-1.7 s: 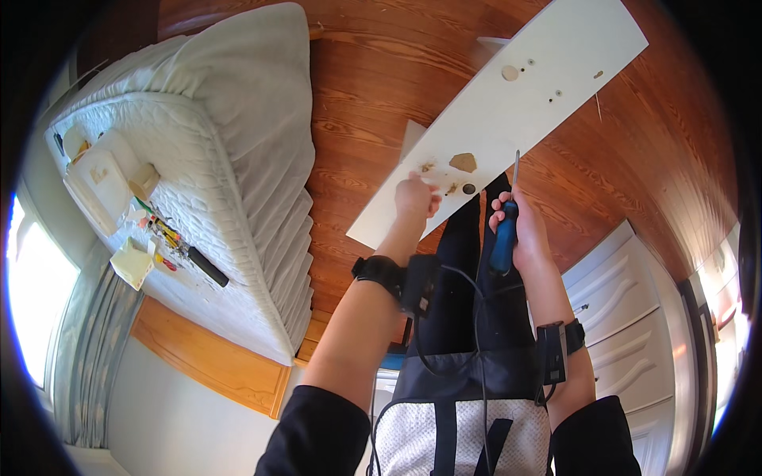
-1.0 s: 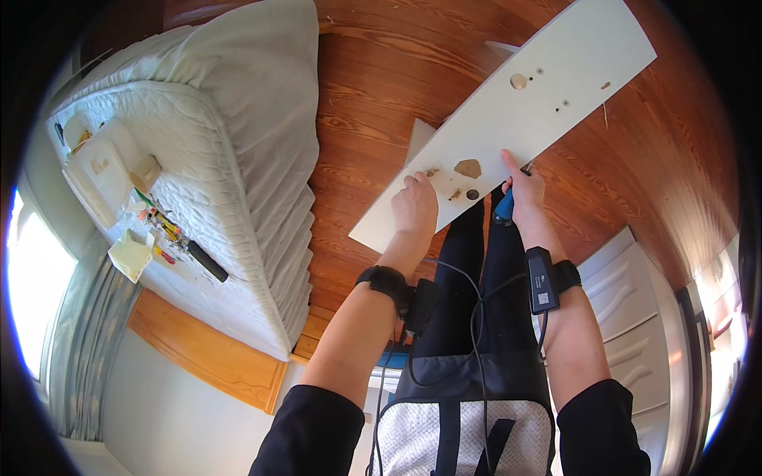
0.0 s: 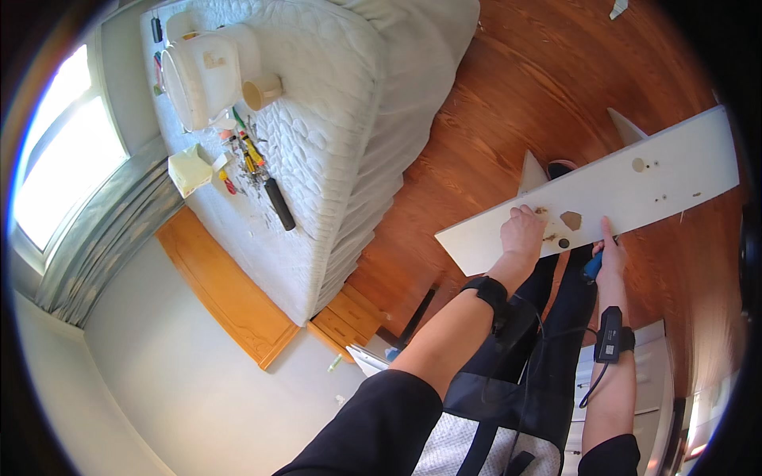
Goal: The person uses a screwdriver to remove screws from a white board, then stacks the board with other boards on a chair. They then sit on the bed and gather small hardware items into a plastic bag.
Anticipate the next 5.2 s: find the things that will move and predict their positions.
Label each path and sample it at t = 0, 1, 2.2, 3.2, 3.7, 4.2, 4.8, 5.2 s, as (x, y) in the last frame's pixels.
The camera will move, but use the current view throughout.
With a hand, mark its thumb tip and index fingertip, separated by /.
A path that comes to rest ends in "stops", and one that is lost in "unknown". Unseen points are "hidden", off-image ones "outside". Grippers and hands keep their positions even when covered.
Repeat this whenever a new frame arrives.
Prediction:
blue-handled screwdriver: (596, 261) (612, 277) (661, 248) (665, 252) (671, 259) (668, 258) (669, 255) (670, 249)
small metal screw: (532, 211) (299, 152) hidden hidden hidden hidden hidden hidden
left hand: (530, 217)/(523, 215) (326, 171)/(317, 177) (550, 245)/(542, 245) (672, 275)/(659, 279) (683, 275)/(674, 284) (676, 277)/(664, 284) (678, 270)/(664, 279) (680, 261)/(682, 284)
right hand: (603, 217)/(602, 224) (624, 240)/(616, 244) (659, 202)/(651, 210) (658, 226)/(654, 241) (660, 232)/(658, 250) (660, 229)/(657, 248) (661, 223)/(656, 240) (661, 218)/(657, 236)

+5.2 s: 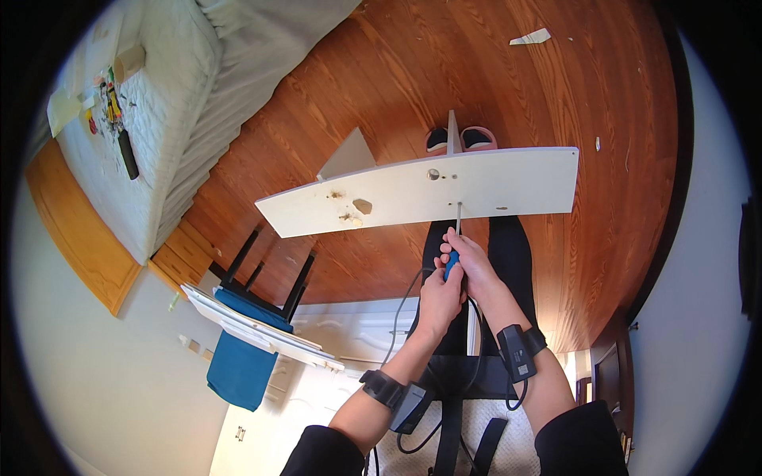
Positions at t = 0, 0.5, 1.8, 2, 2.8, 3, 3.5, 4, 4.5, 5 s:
blue-handled screwdriver: (454, 253) (451, 254) (222, 180) (144, 137) (138, 138) (138, 138) (138, 138) (138, 138) (138, 138) hidden
long white board with holes: (419, 190) (419, 190) (413, 193) (415, 194) (408, 219) (430, 246) (456, 235) (406, 254) (359, 280) (371, 247)
short white panel: (349, 156) (349, 156) (349, 156) (349, 156) (338, 170) (297, 179) (272, 323) (257, 346) (240, 339) (226, 360)
short white panel: (452, 133) (452, 133) (452, 133) (452, 133) (452, 133) (476, 136) (508, 120) (425, 158) (336, 182) (330, 180)
left hand: (460, 266)/(461, 283) (457, 268)/(448, 279) (235, 201)/(236, 193) (153, 140)/(153, 151) (330, 176)/(331, 180) (299, 199)/(308, 196) (299, 345)/(301, 337) (285, 357)/(285, 351) (260, 334)/(260, 333) (255, 228)/(239, 217)
right hand: (451, 226)/(445, 238) (452, 229)/(440, 240) (493, 159)/(500, 134) (482, 183)/(485, 153) (476, 220)/(475, 209) (508, 242)/(507, 232) (537, 251)/(532, 244) (463, 314)/(441, 314) (375, 305)/(363, 302) (377, 276)/(365, 269)

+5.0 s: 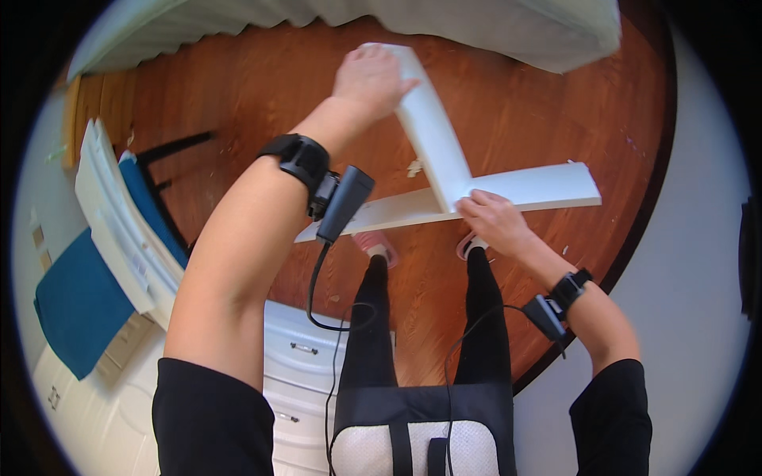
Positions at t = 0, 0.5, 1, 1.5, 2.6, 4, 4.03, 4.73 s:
long white board with holes: (458, 199) (471, 205) (463, 204) (465, 198) (458, 217) (437, 213) stops
short white panel: (429, 129) (442, 141) (456, 144) (468, 141) (485, 171) (499, 177) stops
left hand: (409, 84)/(388, 63) (428, 86)/(414, 82) (446, 124)/(431, 129) (406, 170)/(400, 180) (401, 216)/(389, 215) (391, 195)/(385, 196) stops
right hand: (472, 221)/(464, 208) (486, 226)/(485, 220) (485, 209)/(481, 203) (498, 205)/(494, 198) (499, 222)/(494, 212) (496, 231)/(493, 219) stops

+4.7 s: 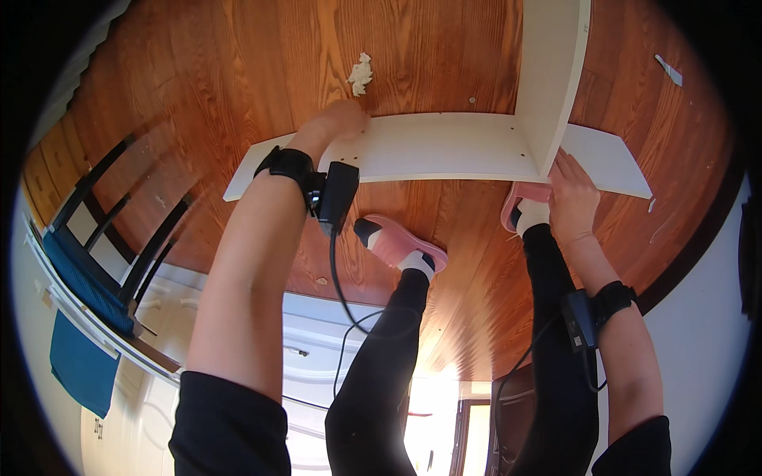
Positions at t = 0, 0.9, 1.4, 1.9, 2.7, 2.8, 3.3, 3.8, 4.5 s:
long white board with holes: (443, 146) (444, 148) (442, 146) (427, 171) stops
short white panel: (551, 74) (551, 74) (551, 74) (535, 118) (511, 212) (511, 212) (464, 210) (431, 188) (503, 223)
left hand: (364, 122)/(353, 124) (349, 73)/(351, 82) outside (581, 185)/(566, 89) (527, 290)/(517, 259) (526, 292)/(516, 260) (430, 258)/(419, 249) (356, 186)/(353, 184) (513, 319)/(507, 309)
right hand: (558, 174)/(552, 154) (557, 175)/(552, 155) (543, 187)/(542, 159) (530, 194)/(535, 173) (524, 278)/(531, 248) (512, 281)/(535, 244) (398, 252)/(463, 214) (330, 165)/(402, 156) (513, 302)/(530, 243)

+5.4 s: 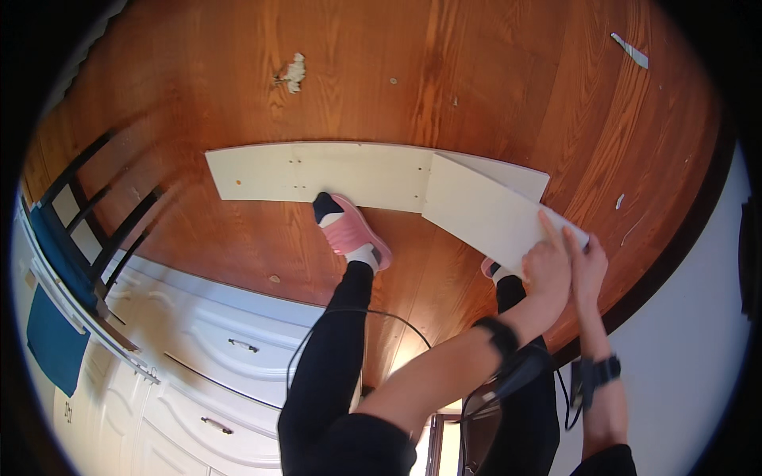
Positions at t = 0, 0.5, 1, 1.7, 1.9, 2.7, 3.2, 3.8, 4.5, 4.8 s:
long white board with holes: (379, 176) (379, 176) (379, 176) (379, 176) (379, 176) (376, 169) (478, 412) hidden hidden hidden
short white panel: (494, 214) (365, 200) (371, 213) (485, 222) (396, 223) (367, 240) (401, 441) outside hidden (146, 475)
left hand: (552, 249)/(531, 213) (282, 214)/(277, 212) (322, 245)/(300, 249) (539, 284)/(534, 260) (398, 293)/(382, 272) (296, 340)/(299, 310) outside unknown
right hand: (566, 227)/(573, 236) (255, 225)/(283, 211) (329, 242)/(378, 200) (549, 257)/(554, 268) (456, 270)/(459, 255) (455, 189)/(460, 161) outside unknown

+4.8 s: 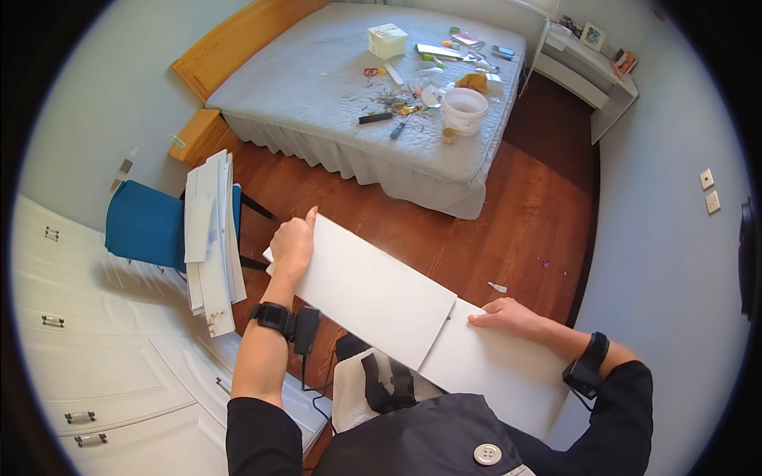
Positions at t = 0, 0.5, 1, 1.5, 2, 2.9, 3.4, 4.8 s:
long white board with holes: (441, 345) (470, 285) (415, 241) (240, 216) (224, 214) (244, 173) (240, 181) (243, 183)
short white panel: (371, 292) (293, 304) (229, 327) (205, 310) (204, 281) (215, 239) (210, 226) (210, 220)
left hand: (315, 211)/(300, 234) (244, 323)/(259, 344) (235, 355)/(250, 362) (200, 342)/(214, 335) (187, 317)/(203, 316) (211, 265)/(216, 282) (205, 251)/(212, 258) (212, 241)/(199, 250)
right hand: (472, 316)/(483, 333) (519, 301)/(527, 316) (484, 255)/(499, 275) (265, 220)/(276, 229) (237, 226)/(244, 238) (262, 177)/(270, 188) (259, 182)/(268, 189) (263, 187)/(273, 194)

